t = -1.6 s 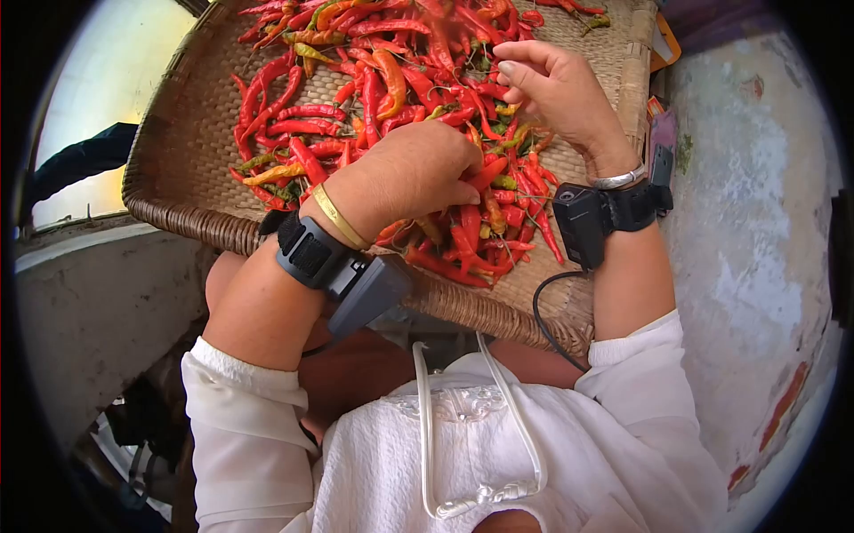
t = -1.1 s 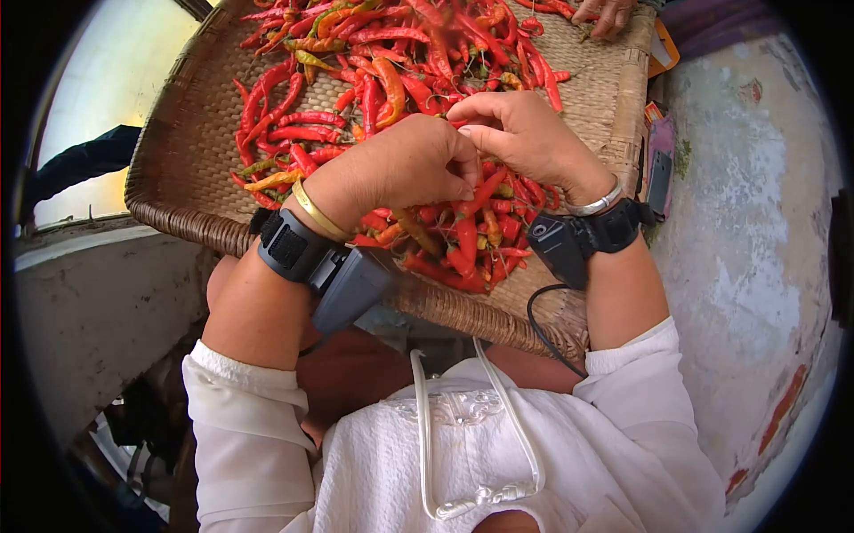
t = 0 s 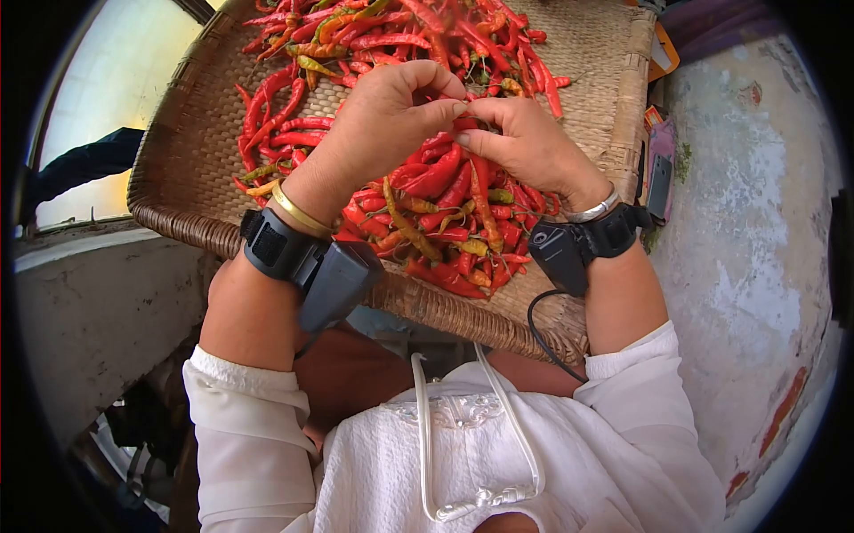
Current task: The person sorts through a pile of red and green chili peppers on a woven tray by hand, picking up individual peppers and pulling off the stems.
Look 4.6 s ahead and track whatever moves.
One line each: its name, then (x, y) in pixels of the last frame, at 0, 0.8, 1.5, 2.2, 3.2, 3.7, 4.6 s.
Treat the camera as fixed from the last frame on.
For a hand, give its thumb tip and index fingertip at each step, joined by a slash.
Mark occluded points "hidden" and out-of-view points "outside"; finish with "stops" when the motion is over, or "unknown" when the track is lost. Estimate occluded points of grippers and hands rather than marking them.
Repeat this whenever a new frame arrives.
long red chili pepper: (435, 175) (507, 83) hidden hidden hidden hidden hidden
orange-red chili pepper: hidden (491, 139) (483, 115) hidden hidden hidden hidden
wrinkled orange chili pepper: (486, 217) (486, 217) (486, 217) (486, 217) (467, 120) (535, 67) (579, 51)
left hand: (462, 107)/(458, 107) (495, 180)/(486, 176) (483, 138)/(461, 162) (444, 167)/(427, 155) (423, 116)/(413, 108) (451, 185)/(428, 168) (477, 105)/(467, 110)
right hand: (458, 144)/(454, 131) (508, 67)/(488, 62) (513, 56)/(482, 66) (570, 43)/(556, 32) (464, 135)/(473, 150) (560, 39)/(556, 29) (496, 62)/(476, 71)

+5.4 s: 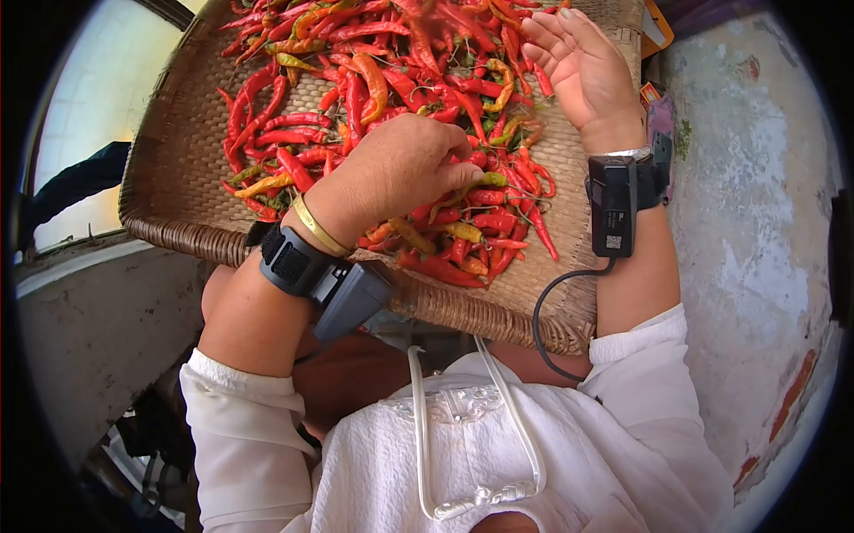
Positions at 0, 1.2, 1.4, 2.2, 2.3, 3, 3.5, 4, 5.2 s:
plump red chili pepper: hidden hidden hidden (454, 163) (454, 165) (487, 110) (491, 84) hidden hidden
left hand: (470, 176)/(453, 158) (428, 64)/(443, 64) (427, 73)/(425, 83) (465, 117)/(466, 97) (470, 141)/(469, 123) (492, 125)/(488, 137) (472, 124)/(440, 123) (447, 171)/(443, 141) (451, 197)/(457, 166)
right hand: (567, 12)/(552, 2) (436, 126)/(425, 124) (450, 119)/(443, 129) (468, 235)/(455, 218) (465, 226)/(455, 215) (509, 64)/(499, 58) (525, 54)/(515, 59) (504, 47)/(493, 42) (531, 25)/(525, 15)

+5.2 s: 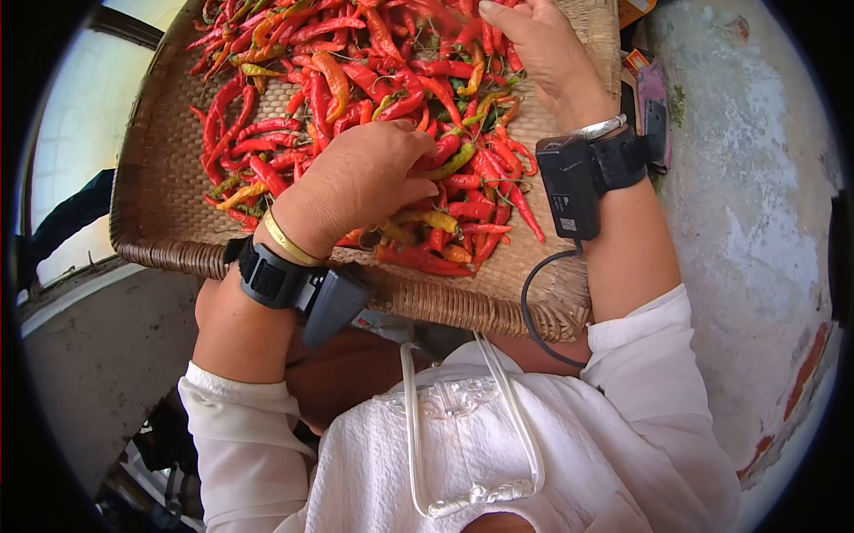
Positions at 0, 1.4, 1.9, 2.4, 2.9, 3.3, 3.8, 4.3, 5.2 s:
curved green chili pepper: (455, 163) (495, 33) (466, 10) stops
thick red chili pepper with green stem: hidden (413, 169) (416, 177) (420, 184) (456, 145) (501, 109) (498, 96) (489, 93) (477, 90)
left hand: (422, 186)/(426, 154) (374, 133)/(377, 105) (392, 175)/(400, 154) (367, 151)/(381, 142) (364, 138)/(380, 129) (360, 186)/(386, 179) (366, 109)/(389, 101) (402, 1)/outside (423, 116)/(418, 88)
right hand: outside (480, 8)/(465, 3) (435, 157)/(415, 140) (444, 163)/(443, 153) (490, 130)/(483, 124) (527, 88)/(512, 81) (537, 70)/(512, 60) (488, 148)/(473, 127) (511, 102)/(509, 102)

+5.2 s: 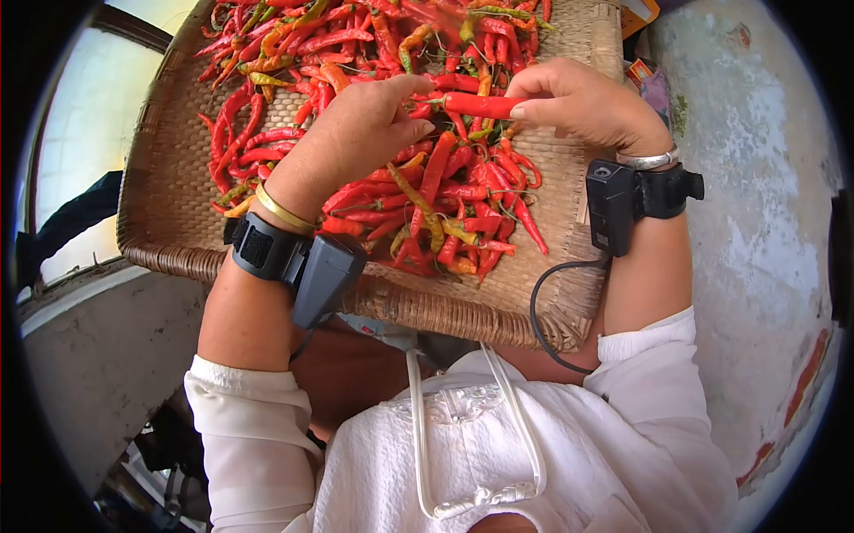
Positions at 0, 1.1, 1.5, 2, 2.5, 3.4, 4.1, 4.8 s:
long orange-red chili pepper: (435, 171) (429, 131) (479, 57) hidden hidden hidden hidden hidden
left hand: (429, 130)/(424, 102) (442, 116)/(430, 110) (436, 159)/(431, 149) (425, 145)/(426, 122) (419, 151)/(424, 142) (415, 114)/(409, 98) (393, 125)/(386, 112) (430, 125)/(430, 62)
right hand: (514, 117)/(513, 117) (427, 73)/(449, 90) (499, 11)/(502, 25) (438, 54)/(436, 62) (445, 147)/(432, 134) outside/(515, 1) (428, 147)/(429, 125) (432, 93)/(440, 96)

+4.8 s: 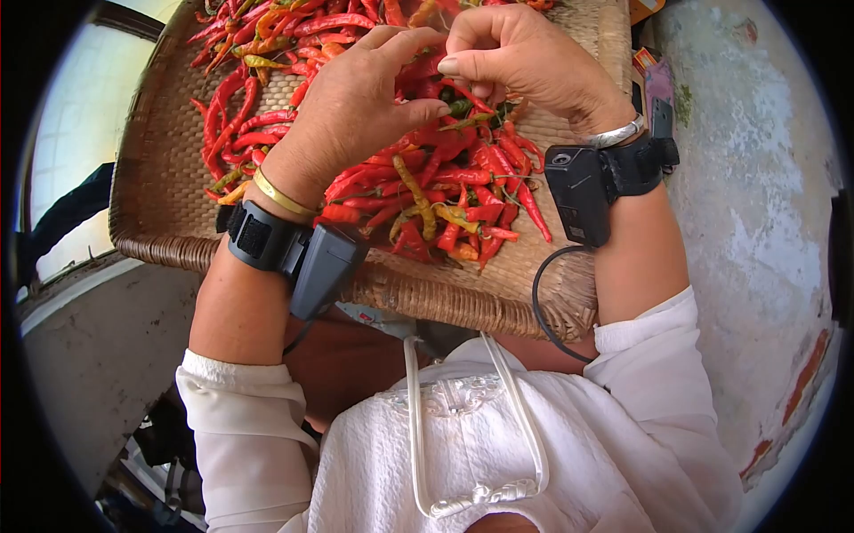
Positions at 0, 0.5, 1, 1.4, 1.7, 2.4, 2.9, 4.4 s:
small red chili pepper: (424, 67) (418, 65) (502, 9) hidden hidden hidden hidden hidden
left hand: (433, 105)/(433, 40) (420, 76)/(418, 58) (426, 117)/(418, 93) (411, 103)/(408, 92) (404, 107)/(409, 91) (369, 88)/(329, 93) (344, 75)/(337, 48) (388, 88)/(350, 71)
right hand: (436, 71)/(444, 74) (430, 78)/(422, 60) outside/(502, 12) (437, 86)/(435, 67) (426, 103)/(439, 91) outside (422, 73)/(424, 65) (423, 47)/(420, 51)

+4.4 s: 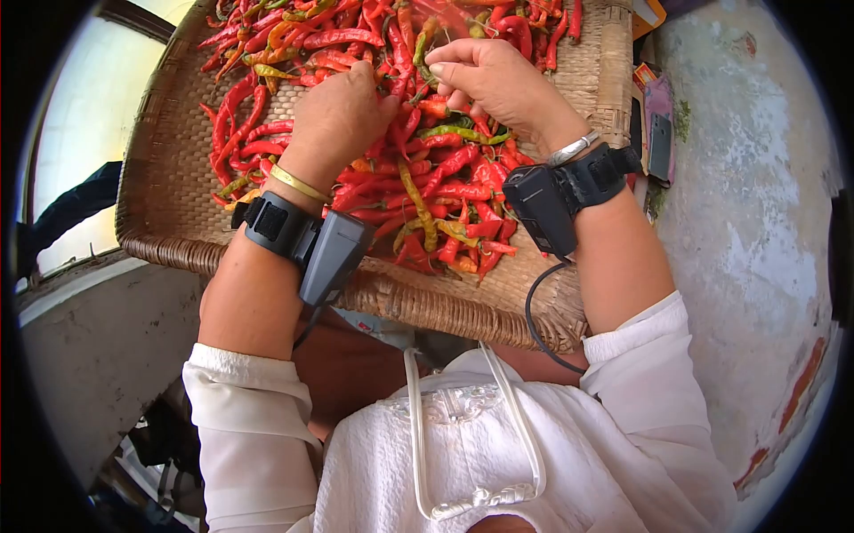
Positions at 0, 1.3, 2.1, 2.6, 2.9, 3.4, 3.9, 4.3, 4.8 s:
slender red chili pepper: hidden (416, 127) (460, 51) hidden hidden hidden hidden hidden hidden
curled red chili pepper: hidden hidden (453, 112) (441, 102) (448, 84) (422, 61) (435, 59) hidden hidden
left hand: (396, 103)/(359, 85) (396, 118)/(374, 121) (404, 122)/(398, 113) (422, 145)/(426, 120) (426, 124)/(424, 107) (438, 88)/(426, 95) (434, 80)/(422, 89) (410, 173)/(405, 152) (398, 173)/(393, 156)
right hand: (432, 66)/(428, 69) (422, 104)/(425, 97) (470, 36)/(478, 54) (447, 110)/(450, 96) (448, 91)/(441, 76) (421, 74)/(415, 55) (446, 84)/(439, 70) (503, 4)/(488, 7) (442, 160)/(425, 134)

